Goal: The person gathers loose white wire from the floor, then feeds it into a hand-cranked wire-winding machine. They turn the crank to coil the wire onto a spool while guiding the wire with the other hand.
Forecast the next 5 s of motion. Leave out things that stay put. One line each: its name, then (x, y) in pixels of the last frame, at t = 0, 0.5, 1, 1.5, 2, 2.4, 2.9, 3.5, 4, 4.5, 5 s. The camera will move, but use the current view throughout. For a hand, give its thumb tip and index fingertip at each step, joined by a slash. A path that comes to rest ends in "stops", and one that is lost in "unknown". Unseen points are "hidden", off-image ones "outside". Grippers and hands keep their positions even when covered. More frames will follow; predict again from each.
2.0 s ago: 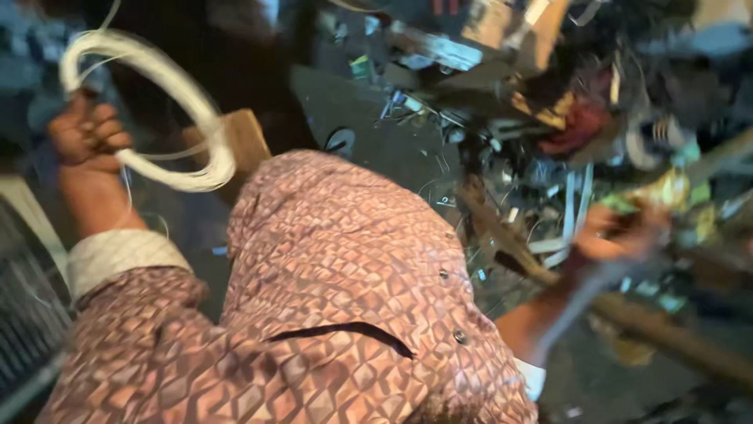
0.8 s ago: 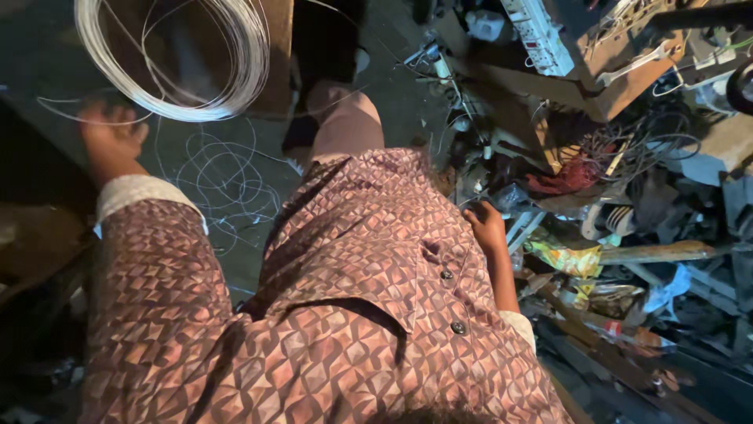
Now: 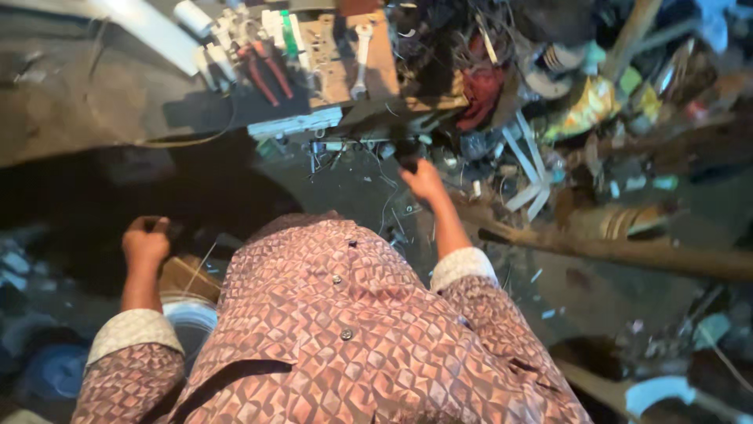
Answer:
loose white wire strand: hidden hidden hidden outside (503, 5) (582, 128) (557, 326) (411, 324) (319, 323) (283, 158) (259, 60)
left hand: (170, 208)/(162, 211) (214, 223)/(201, 223) (244, 247)/(233, 248) (247, 252)/(236, 252) (344, 89)/(327, 51) outside (344, 233)/(344, 210) (405, 343)/(415, 338) (266, 295)/(262, 284) (294, 271)/(308, 276) (282, 132)/(288, 126)
right hand: (394, 166)/(399, 153) (396, 23)/outside outside outside (593, 66)/(598, 61) (731, 249)/(736, 259) (716, 342)/(740, 346) (722, 190)/outside outside (281, 89)/(271, 101) (384, 85)/(374, 81)

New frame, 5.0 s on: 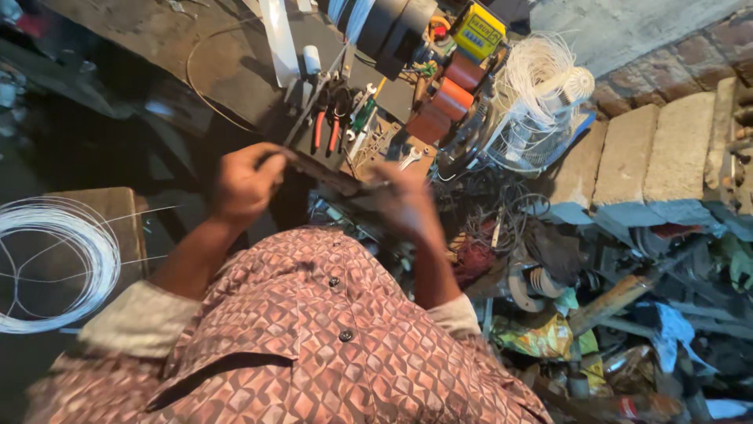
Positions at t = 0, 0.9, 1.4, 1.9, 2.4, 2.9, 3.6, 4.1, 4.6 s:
loose white wire strand: (312, 106) (289, 174) (291, 160) (280, 169) (280, 170) (274, 167) (277, 96) (279, 106) (281, 130)
metal hand-crank wheel: (468, 139) (478, 143) (475, 148) (465, 145) (463, 156) (460, 156) (453, 145) (450, 136) (450, 143)
stepped winding spool with white wire: (371, 18) (361, 106) (362, 80) (377, 42) (334, 75) (362, 54) (328, 56) (327, 47) (347, 43)
left hand: (279, 159)/(289, 159) (256, 232)/(262, 229) (260, 214)/(266, 208) (257, 211)/(263, 201) (259, 215)/(266, 205) (252, 209)/(259, 200) (260, 131)/(265, 125) (264, 136)/(268, 132) (259, 172)/(266, 166)
right hand: (386, 186)/(381, 178) (448, 162)/(461, 160) (461, 181)/(470, 175) (479, 148)/(486, 141) (473, 125)/(480, 131) (459, 138)/(461, 136) (443, 178)/(446, 171) (440, 170)/(444, 164) (449, 169)/(455, 166)

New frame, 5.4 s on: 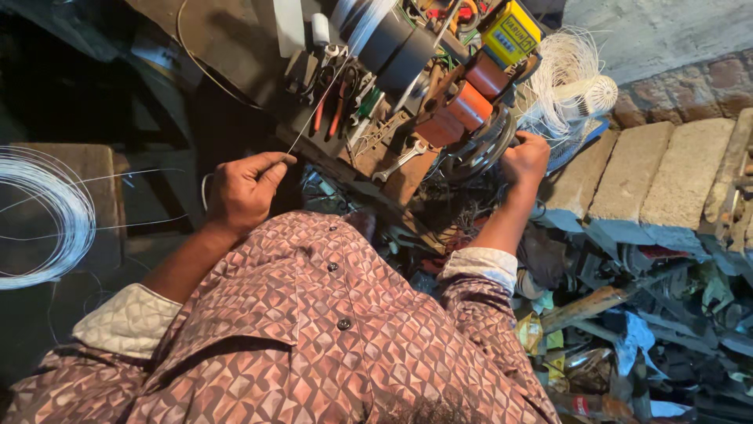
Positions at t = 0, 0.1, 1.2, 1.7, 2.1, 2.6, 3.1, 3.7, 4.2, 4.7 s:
loose white wire strand: (311, 118) (309, 121) (289, 103) (284, 82) (273, 78) (267, 96) (236, 147) (226, 170) (260, 175) (303, 168)
metal hand-crank wheel: (482, 148) (482, 149) (477, 150) (480, 151) (472, 148) (468, 144) (472, 141) (477, 142) (482, 146) (525, 194)
stepped winding spool with white wire: (382, 29) (398, 23) (403, 24) (374, 40) (357, 46) (367, 42) (368, 47) (398, 25) (381, 49) (406, 76)
left hand: (283, 162)/(290, 155) (282, 164)/(290, 157) (263, 142)/(277, 134) (248, 129)/(258, 126) (253, 114)/(264, 114) (237, 147)/(246, 141) (182, 238)/(185, 230) (141, 316)/(138, 317) (126, 388)/(118, 387) (151, 362)/(140, 359)
right hand: (494, 135)/(510, 137) (495, 131)/(509, 132) (488, 126)/(492, 135) (487, 130)/(486, 128) (465, 144)/(469, 146) (460, 152)/(463, 153) (480, 132)/(481, 140) (497, 122)/(496, 129) (508, 124)/(513, 130) (364, 99)/(361, 71)

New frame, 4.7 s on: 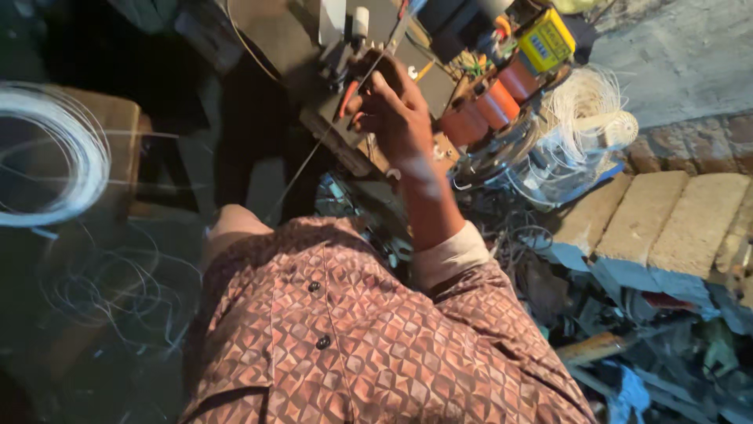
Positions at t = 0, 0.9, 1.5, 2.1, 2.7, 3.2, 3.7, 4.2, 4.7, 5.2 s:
loose white wire strand: (312, 153) (409, 103) (406, 72) (363, 99) (293, 94) (265, 105) (271, 107) (280, 122) (301, 127) (314, 119)
metal hand-crank wheel: (494, 153) (494, 153) (494, 153) (508, 169) (518, 181) (510, 179) (504, 176) (528, 188) stops
stepped winding spool with white wire: (435, 14) (435, 14) (464, 7) (475, 18) (420, 22) (422, 60) (433, 58) (430, 59) (425, 60) (420, 61)
left hand: (127, 351)/(115, 346) (384, 122)/(393, 125) (369, 94)/(379, 92) (334, 123)/(341, 120) (261, 126)/(268, 120) (230, 155)/(232, 146) (238, 166)/(241, 159) (262, 166)/(260, 163) (281, 160)/(283, 154) (273, 140)/(272, 115)
right hand: (384, 85)/(383, 58) (428, 174)/(428, 150) (419, 100)/(436, 61) (546, 65)/(561, 40) (590, 88)/(615, 54) (571, 67)/(574, 66) (572, 75)/(580, 70) (415, 206)/(420, 197) (376, 178)/(386, 175) (381, 167)/(381, 160)

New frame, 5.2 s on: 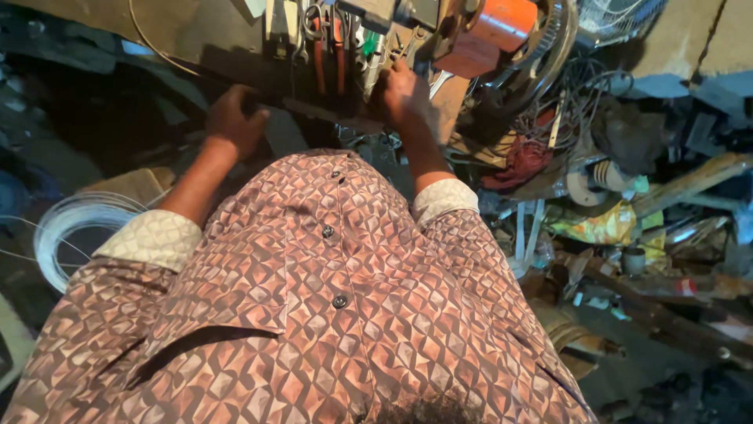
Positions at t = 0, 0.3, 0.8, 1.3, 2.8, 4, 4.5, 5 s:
loose white wire strand: (292, 65) (292, 65) (345, 35) (341, 37) (347, 10) hidden hidden hidden
left hand: (271, 108)/(257, 83) (285, 108)/(276, 90) (358, 85)/(359, 64) (338, 27)/outside outside outside outside outside
right hand: (385, 76)/(382, 68) (393, 71)/(400, 62) (382, 79)/(383, 67) (378, 23)/(379, 18) outside outside outside outside

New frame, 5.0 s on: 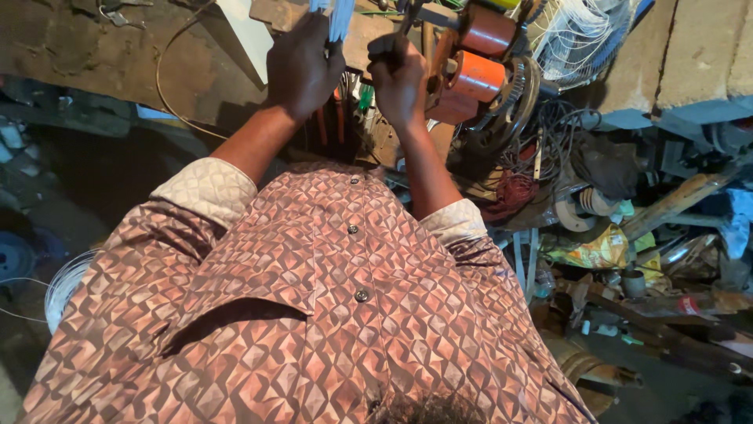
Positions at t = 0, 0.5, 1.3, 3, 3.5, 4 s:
right hand: (379, 56)/(374, 44) (360, 51)/(359, 37) (348, 25)/(346, 20) unknown

